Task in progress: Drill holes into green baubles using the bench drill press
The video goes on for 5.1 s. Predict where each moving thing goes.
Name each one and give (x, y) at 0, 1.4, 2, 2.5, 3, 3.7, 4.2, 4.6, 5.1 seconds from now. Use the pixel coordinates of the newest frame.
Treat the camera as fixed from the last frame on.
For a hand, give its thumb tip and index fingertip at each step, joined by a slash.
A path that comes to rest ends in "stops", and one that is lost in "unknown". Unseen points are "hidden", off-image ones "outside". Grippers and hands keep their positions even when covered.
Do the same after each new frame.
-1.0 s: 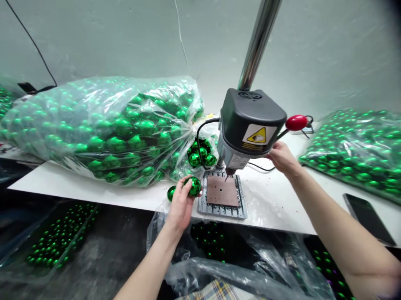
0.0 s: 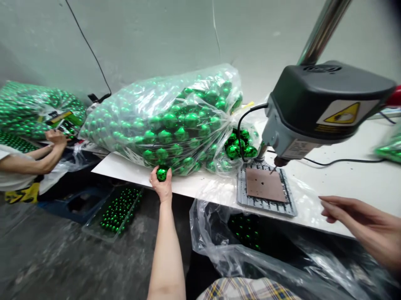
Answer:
shiny green bauble: (162, 174) (191, 170) (227, 179) (254, 177) (250, 172) (243, 168) (250, 172) (255, 168) (254, 167)
drill press lever with red knob: (395, 97) (395, 97) (395, 97) (395, 97) outside outside outside outside outside
left hand: (169, 169)/(158, 167) (192, 170)/(183, 164) (220, 174)/(224, 172) (252, 173)/(247, 168) (244, 166)/(245, 164) (237, 168)/(236, 156) (253, 170)/(242, 163) (259, 168)/(246, 161) (254, 166)/(247, 160)
right hand: (325, 207)/(323, 200) (335, 207)/(327, 201) (387, 179)/(387, 170) outside outside (381, 59)/(332, 78) (382, 64)/(324, 93) (369, 79)/(325, 97) outside

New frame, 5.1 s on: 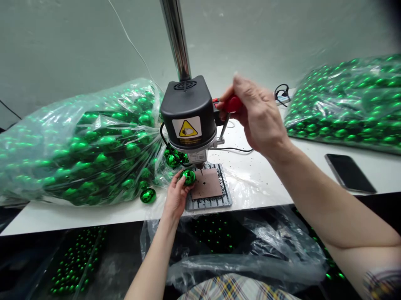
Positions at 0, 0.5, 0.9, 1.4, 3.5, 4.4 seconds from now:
shiny green bauble: (189, 177) (188, 180) (194, 178) (202, 181) stops
drill press lever with red knob: (233, 105) (233, 104) (235, 104) (234, 105) (248, 167) (243, 126)
left hand: (186, 176)/(184, 170) (189, 180)/(184, 172) (194, 179)/(189, 172) (208, 185)/(201, 172) stops
right hand: (235, 73)/(224, 102) (222, 86)/(223, 83) (216, 88)/(218, 79) (216, 91)/(217, 82) (226, 158)/(247, 178) (221, 107)/(236, 140)

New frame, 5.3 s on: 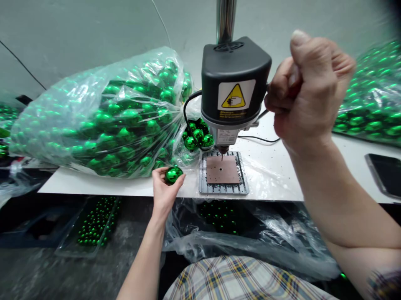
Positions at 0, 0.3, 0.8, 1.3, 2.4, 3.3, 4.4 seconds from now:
shiny green bauble: (174, 175) (214, 173) (220, 166) (225, 164) (225, 165) (221, 180) hidden
drill press lever with red knob: (297, 83) (301, 82) (305, 79) (301, 82) (297, 147) (299, 78) (301, 78)
left hand: (184, 175)/(168, 167) (221, 177)/(210, 164) (224, 173)/(221, 157) (230, 172)/(220, 158) (229, 171)/(220, 158) (225, 188)/(217, 178) (210, 169)/(204, 159)
right hand: (296, 41)/(300, 85) (295, 35)/(298, 82) (305, 22)/(302, 86) (315, 13)/(301, 85) (269, 138)/(289, 162) (291, 31)/(301, 77) (288, 31)/(299, 83)

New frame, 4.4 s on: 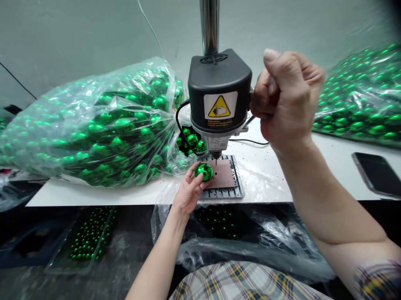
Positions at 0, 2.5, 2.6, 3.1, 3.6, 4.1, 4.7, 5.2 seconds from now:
shiny green bauble: (204, 172) (215, 170) (214, 171) hidden hidden hidden hidden hidden
drill press lever with red knob: (279, 90) (287, 132) (282, 94) (274, 83) (274, 81) (271, 81) (272, 81) (269, 83)
left hand: (204, 175)/(198, 165) (222, 172)/(215, 162) (220, 173)/(213, 163) (185, 162)/(186, 160) (187, 142)/(184, 141) (205, 150)/(207, 145) (182, 148)/(177, 140) (188, 153)/(179, 144)
right hand: (263, 49)/(278, 94) (257, 115)/(275, 145) (258, 72)/(272, 107) (258, 52)/(271, 79) (258, 51)/(272, 79) (261, 42)/(272, 79) (263, 32)/(271, 80) (266, 29)/(270, 82)

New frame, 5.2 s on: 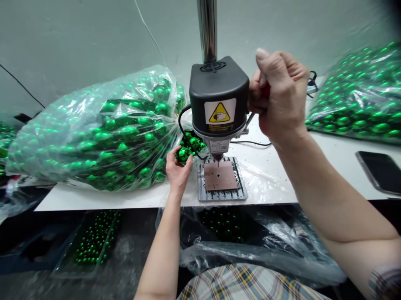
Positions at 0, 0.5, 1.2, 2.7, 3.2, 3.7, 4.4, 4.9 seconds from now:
shiny green bauble: (184, 155) (211, 171) (206, 172) (212, 171) (217, 171) stops
drill press lever with red knob: (267, 88) (269, 87) (270, 89) (267, 85) (268, 86) (269, 89) (283, 102) hidden
left hand: (191, 156)/(182, 147) (216, 176)/(208, 163) (211, 175)/(204, 162) (217, 175)/(208, 163) (224, 175)/(215, 161) (227, 178)/(216, 164) stops
right hand: (262, 40)/(269, 86) (263, 37)/(272, 83) (270, 29)/(271, 83) (256, 30)/(264, 79) (268, 21)/(268, 79) (257, 45)/(269, 79) (265, 63)/(273, 110) unknown

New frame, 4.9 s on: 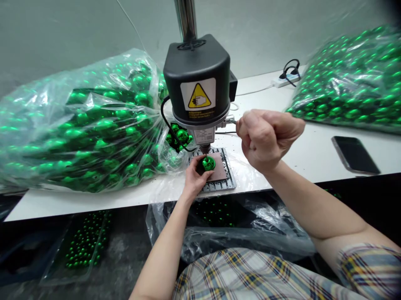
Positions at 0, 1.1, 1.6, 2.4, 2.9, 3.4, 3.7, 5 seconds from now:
shiny green bauble: hidden hidden hidden (188, 168) (198, 166) (204, 164) (193, 165) hidden
drill press lever with red knob: hidden (260, 77) (257, 79) (255, 78) (254, 77) (251, 80) (250, 80) (196, 93)
left hand: (213, 171)/(206, 156) (211, 175)/(198, 165) (170, 151)/(175, 146) (183, 167)/(181, 159) (204, 171)/(193, 159) (211, 168)/(204, 156) (196, 168)/(188, 159) (185, 146)/(179, 145)

